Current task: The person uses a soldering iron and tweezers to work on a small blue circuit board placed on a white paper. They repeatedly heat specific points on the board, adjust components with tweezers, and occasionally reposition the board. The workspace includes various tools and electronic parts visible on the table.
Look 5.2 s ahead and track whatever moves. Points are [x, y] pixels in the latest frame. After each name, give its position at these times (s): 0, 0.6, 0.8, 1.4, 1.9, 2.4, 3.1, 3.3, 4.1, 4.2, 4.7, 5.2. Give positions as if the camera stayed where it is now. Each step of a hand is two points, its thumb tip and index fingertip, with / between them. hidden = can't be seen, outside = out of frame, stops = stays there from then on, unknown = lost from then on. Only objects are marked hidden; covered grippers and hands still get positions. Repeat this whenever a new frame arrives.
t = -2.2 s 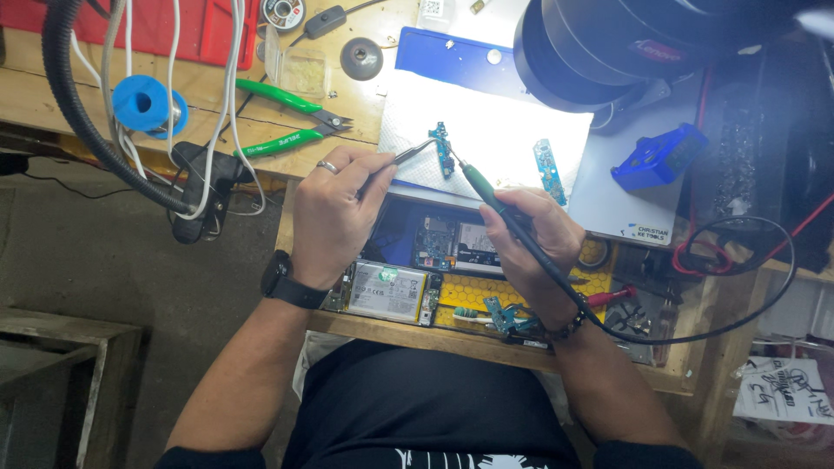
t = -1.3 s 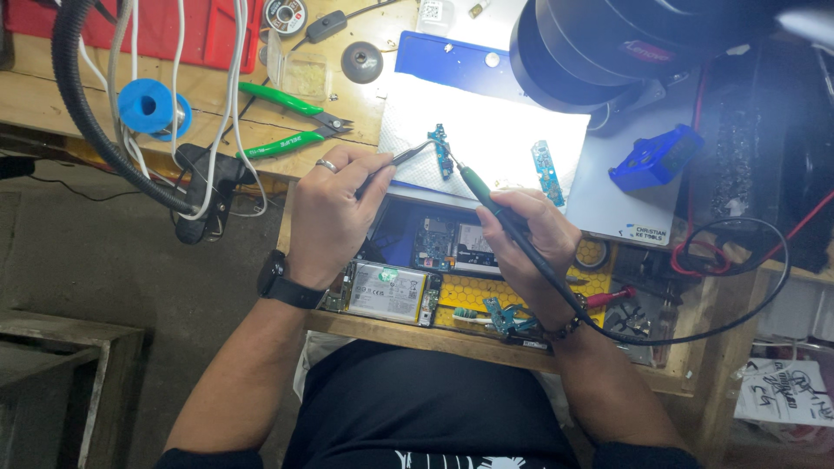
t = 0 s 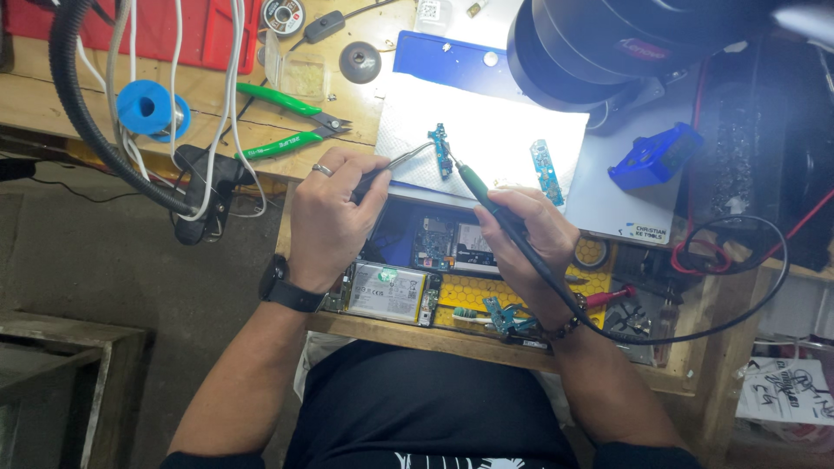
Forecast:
green and black soldering iron: [498, 212] [497, 213] [497, 212] [502, 213] [506, 214] [512, 218] [547, 206] stops
curved metal tweezers: [394, 163] [393, 163] [390, 161] [390, 124] [404, 114] [379, 136] stops
small blue circuit board: [442, 151] [442, 151] [442, 151] [442, 151] [442, 151] [443, 145] [495, 131] stops
left hand: [386, 175]/[384, 163] [387, 175]/[384, 163] [382, 173]/[378, 159] [380, 139]/[377, 127] [410, 157]/[405, 120] [445, 177]/[446, 110] [493, 164]/[489, 97] stops
right hand: [480, 207]/[493, 192] [479, 208]/[493, 192] [482, 208]/[496, 193] [485, 206]/[501, 192] [489, 206]/[504, 193] [498, 211]/[515, 198] [530, 197]/[547, 184] stops

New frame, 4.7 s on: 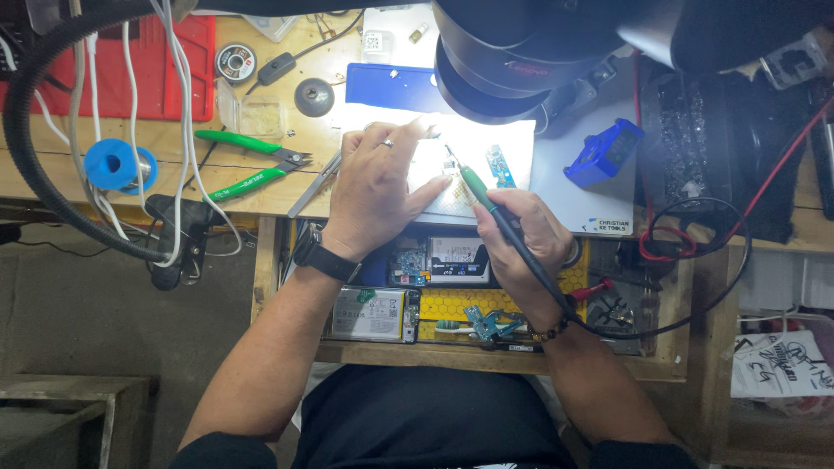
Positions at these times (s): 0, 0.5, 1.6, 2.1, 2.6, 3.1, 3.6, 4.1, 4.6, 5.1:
green and black soldering iron: [498, 216] [497, 216] [498, 216] [497, 216] [498, 216] [498, 217] [498, 217] [500, 219] [479, 226] [477, 222]
small blue circuit board: [446, 152] [445, 151] [447, 154] [446, 155] [446, 154] [445, 154] [446, 155] [424, 161] [420, 171] [421, 171]
left hand: [447, 182]/[430, 122] [446, 182]/[428, 123] [445, 182]/[429, 123] [445, 183]/[429, 125] [445, 183]/[429, 126] [444, 182]/[428, 125] [440, 182]/[426, 123] [428, 188]/[413, 123] [421, 200]/[401, 134] [422, 198]/[403, 135]
right hand: [478, 207]/[493, 193] [478, 208]/[492, 194] [479, 208]/[493, 196] [479, 207]/[493, 195] [478, 209]/[492, 196] [479, 207]/[493, 196] [479, 208]/[493, 197] [484, 209]/[499, 197] [463, 221]/[475, 206] [462, 220]/[473, 204]

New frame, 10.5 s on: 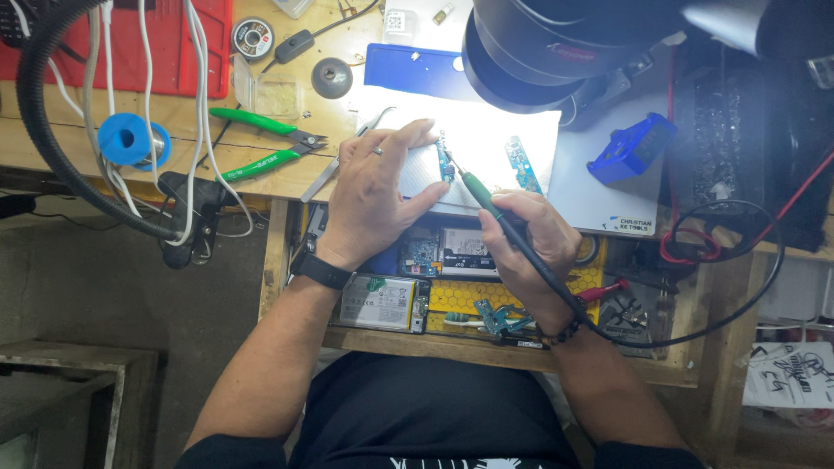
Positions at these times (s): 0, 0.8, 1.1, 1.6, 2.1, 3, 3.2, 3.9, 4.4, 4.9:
green and black soldering iron: [500, 218] [513, 218] [529, 214] [525, 216] [508, 222] stops
curved metal tweezers: [332, 167] [332, 167] [332, 167] [332, 167] [332, 167] [344, 151] [333, 128] [253, 116] [296, 130] [398, 183]
small blue circuit board: [444, 159] [439, 160] [438, 159] [426, 151] [436, 157] stops
left hand: [444, 189]/[428, 123] [443, 190]/[430, 123] [428, 160]/[434, 127] [426, 172]/[411, 154] [425, 186]/[426, 144] [345, 165]/[337, 145] [325, 146]/[322, 123] [234, 132]/[240, 127] [285, 147]/[287, 134] [382, 193]/[388, 180]
right hand: [483, 212]/[497, 197] [501, 210]/[514, 197] [516, 205]/[529, 194] [511, 202]/[524, 194] [497, 214]/[512, 203] stops

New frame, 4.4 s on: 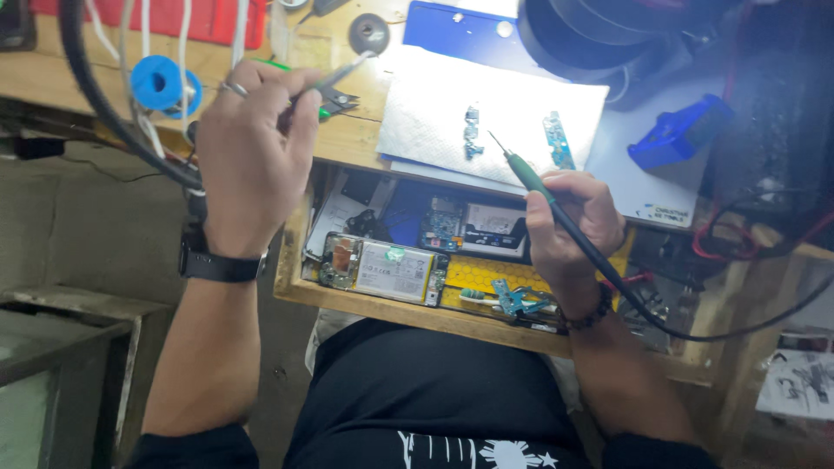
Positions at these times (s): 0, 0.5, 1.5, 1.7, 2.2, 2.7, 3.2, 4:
curved metal tweezers: [328, 81] [428, 147] [432, 148] [433, 147] [433, 147] [435, 147] [400, 111] [421, 63]
left hand: [315, 99]/[317, 86] [411, 157]/[418, 143] [414, 160]/[423, 145] [414, 159]/[423, 145] [414, 161]/[424, 145] [414, 161]/[424, 144] [387, 130]/[390, 111] [423, 111]/[432, 89]
right hand: [535, 193]/[553, 183] [530, 194]/[550, 183] [520, 196]/[538, 186] stops

